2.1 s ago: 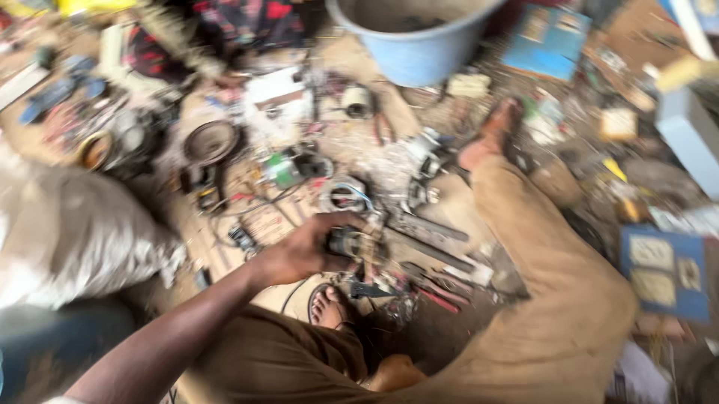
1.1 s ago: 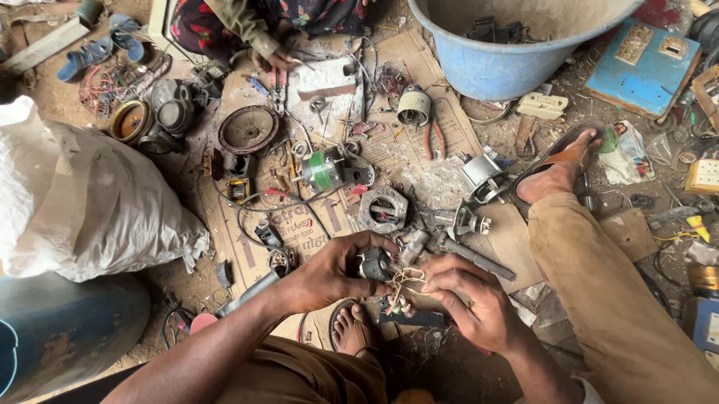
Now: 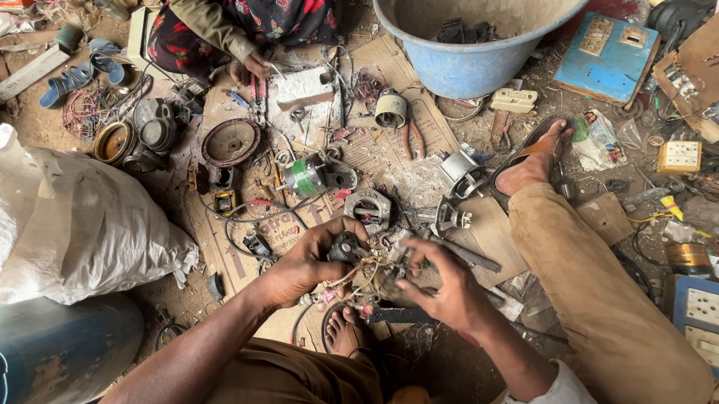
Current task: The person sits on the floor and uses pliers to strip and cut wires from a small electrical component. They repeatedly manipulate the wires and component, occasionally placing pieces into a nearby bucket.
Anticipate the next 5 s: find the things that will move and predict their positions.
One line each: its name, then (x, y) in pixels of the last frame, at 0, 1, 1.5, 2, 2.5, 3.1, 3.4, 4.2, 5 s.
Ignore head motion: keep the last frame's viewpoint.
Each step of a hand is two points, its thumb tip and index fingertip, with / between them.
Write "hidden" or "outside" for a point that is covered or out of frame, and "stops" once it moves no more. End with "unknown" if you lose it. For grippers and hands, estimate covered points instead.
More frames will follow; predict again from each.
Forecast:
small black rotary switch with wires: (347, 250) (350, 251) (353, 258) (355, 260) (354, 262) (367, 250) (366, 244) (348, 250) (344, 239)
pink-handled pliers: (459, 316) (459, 316) (459, 316) (459, 316) (459, 316) hidden hidden (455, 307) (462, 251)
left hand: (347, 278)/(367, 241) (355, 265)/(365, 253) (373, 273)/(368, 270) (373, 263)/(385, 259) (371, 277)/(376, 272) (384, 273)/(380, 223) (385, 276)/(378, 210) (364, 275)/(359, 242) (363, 262)/(351, 228)
right hand: (398, 285)/(406, 247) (406, 298)/(403, 285) (403, 285)/(403, 269) (409, 277)/(395, 270) (414, 265)/(411, 260) (417, 270)/(422, 273) (417, 271)/(425, 268) (468, 311)/(464, 299) (468, 279)/(467, 271)

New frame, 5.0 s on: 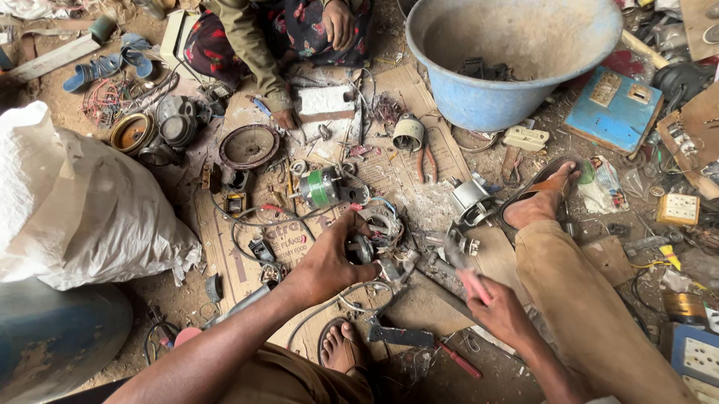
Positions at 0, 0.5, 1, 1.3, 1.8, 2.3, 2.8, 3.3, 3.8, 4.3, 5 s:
small black rotary switch with wires: (359, 249) (352, 240) (360, 250) (362, 252) (353, 247) (371, 263) (368, 268) (370, 268) (367, 265) (365, 261) (366, 259)
pink-handled pliers: (467, 273) (430, 297) (401, 309) (409, 304) (411, 302) (421, 297) (422, 292) (418, 300) stops
left hand: (377, 274)/(367, 240) (372, 258)/(375, 235) (379, 272)/(375, 249) (382, 275)/(375, 251) (370, 266)/(367, 246) (389, 286)/(386, 255) (383, 294)/(380, 258) (385, 295)/(379, 263) (387, 288)/(384, 277) (381, 285)/(375, 254) (379, 280)/(381, 274)
right hand: (470, 301)/(469, 293) (433, 331)/(418, 318) (410, 351)/(388, 315) (407, 346)/(397, 305) (414, 342)/(404, 303) (418, 325)/(411, 299) (435, 311)/(429, 283) (419, 320)/(421, 308) (428, 328)/(424, 335) (422, 316)/(422, 298) (421, 325)/(423, 327)

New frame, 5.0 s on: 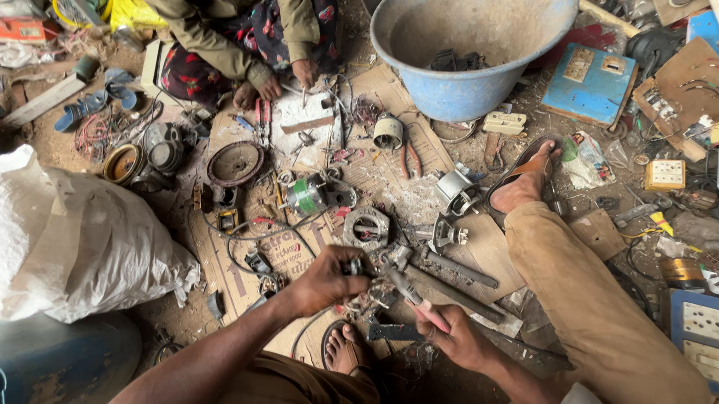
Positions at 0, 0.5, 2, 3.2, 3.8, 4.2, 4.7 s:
small black rotary switch with wires: (355, 266) (352, 264) (339, 246) (347, 245) (345, 246) (350, 248) (358, 260)
pink-handled pliers: (419, 302) (418, 296) (430, 289) (398, 315) (396, 315) (400, 311) (402, 304)
left hand: (369, 286)/(372, 280) (363, 284)/(371, 273) (361, 261)/(361, 246) (366, 250)/(367, 248) (364, 250)/(366, 248) (367, 255)/(368, 250) (378, 280)/(370, 246)
right hand: (418, 328)/(421, 330) (417, 327)/(409, 314) (434, 315)/(428, 323) (430, 346)/(386, 314) (454, 355)/(405, 319) (457, 350)/(412, 315) (401, 341)/(397, 340)

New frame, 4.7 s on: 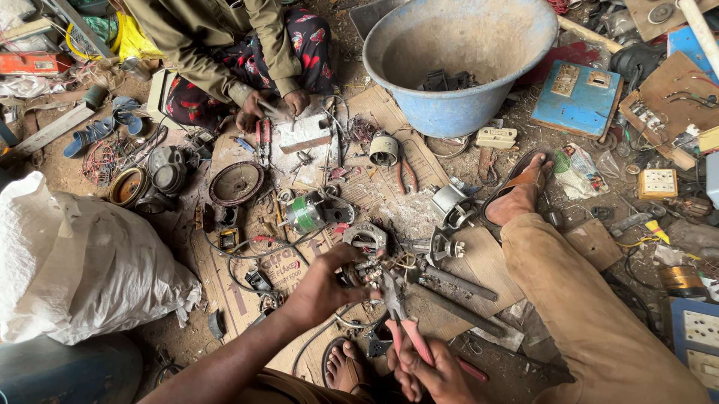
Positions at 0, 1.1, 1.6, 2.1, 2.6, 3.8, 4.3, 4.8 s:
small black rotary switch with wires: (355, 275) (346, 286) (341, 279) (350, 287) (352, 288) (355, 290) (346, 307) (329, 284)
pink-handled pliers: (401, 320) (444, 294) (444, 304) (401, 337) (399, 339) (390, 341) (406, 320) (455, 321)
left hand: (375, 295)/(367, 261) (347, 301)/(346, 291) (355, 299)/(352, 284) (352, 302)/(354, 256) (353, 302)/(353, 266) (352, 305)/(356, 262) (343, 332)/(346, 286) (337, 306)/(337, 269)
right hand: (400, 357)/(396, 356) (438, 329)/(435, 325) (450, 335)/(435, 319) (419, 371)/(392, 344) (412, 370)/(387, 349) (408, 371)/(383, 360) (420, 347)/(412, 296) (460, 344)/(465, 338)

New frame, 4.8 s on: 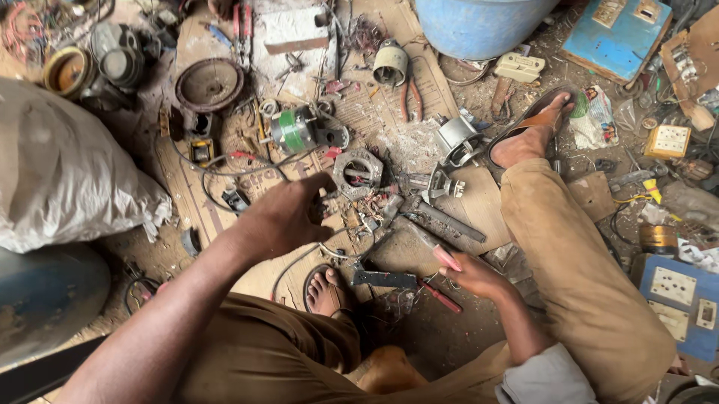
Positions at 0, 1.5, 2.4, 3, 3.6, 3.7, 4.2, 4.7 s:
small black rotary switch with wires: (321, 209) (420, 222) (390, 230) (388, 240) (324, 149) (320, 146) (325, 172) (347, 198)
red screwdriver: (439, 296) (439, 296) (439, 296) (439, 296) (439, 296) (439, 296) (445, 261) (454, 201)
left hand: (330, 233)/(331, 192) (329, 213)/(325, 196) (396, 261)/(409, 216) (392, 271)/(408, 226) (343, 178)/(339, 129) (345, 180)/(335, 127) (355, 199)/(346, 164) (364, 231)/(373, 195)
right hand: (440, 272)/(445, 266) (433, 226)/(432, 196) (427, 268)/(419, 266) (409, 284)/(422, 290) (464, 224)/(457, 216) (455, 245)/(451, 240) (457, 281)/(469, 280) (466, 220)/(460, 198)

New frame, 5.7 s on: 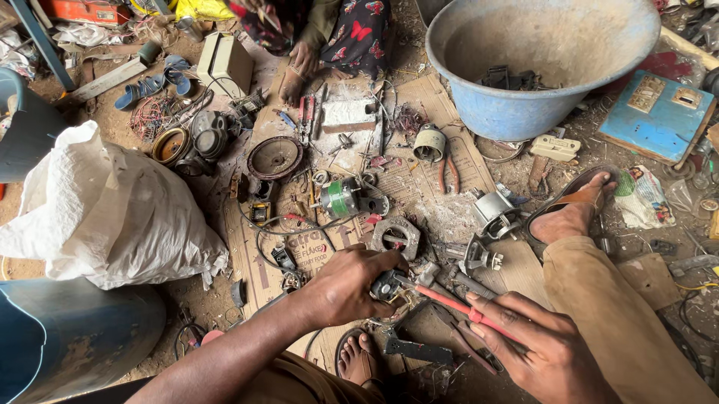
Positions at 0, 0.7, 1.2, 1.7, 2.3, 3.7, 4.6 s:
small black rotary switch with wires: (389, 285) (381, 305) (373, 321) (376, 329) (382, 327) (400, 321) (429, 312)
red screwdriver: (455, 305) (438, 323) (421, 337) (419, 333) (426, 330) hidden hidden
left hand: (393, 308)/(402, 265) (394, 341)/(371, 301) (374, 337)/(358, 312) (371, 356)/(345, 321) (382, 356)/(367, 321) (397, 350)/(414, 302) (416, 334)/(435, 292)
right hand: (482, 330)/(474, 300) (450, 336)/(441, 326) (434, 351)/(427, 329) (436, 345)/(431, 326) (444, 346)/(449, 324) (447, 330)/(446, 320) (435, 338)/(447, 297)

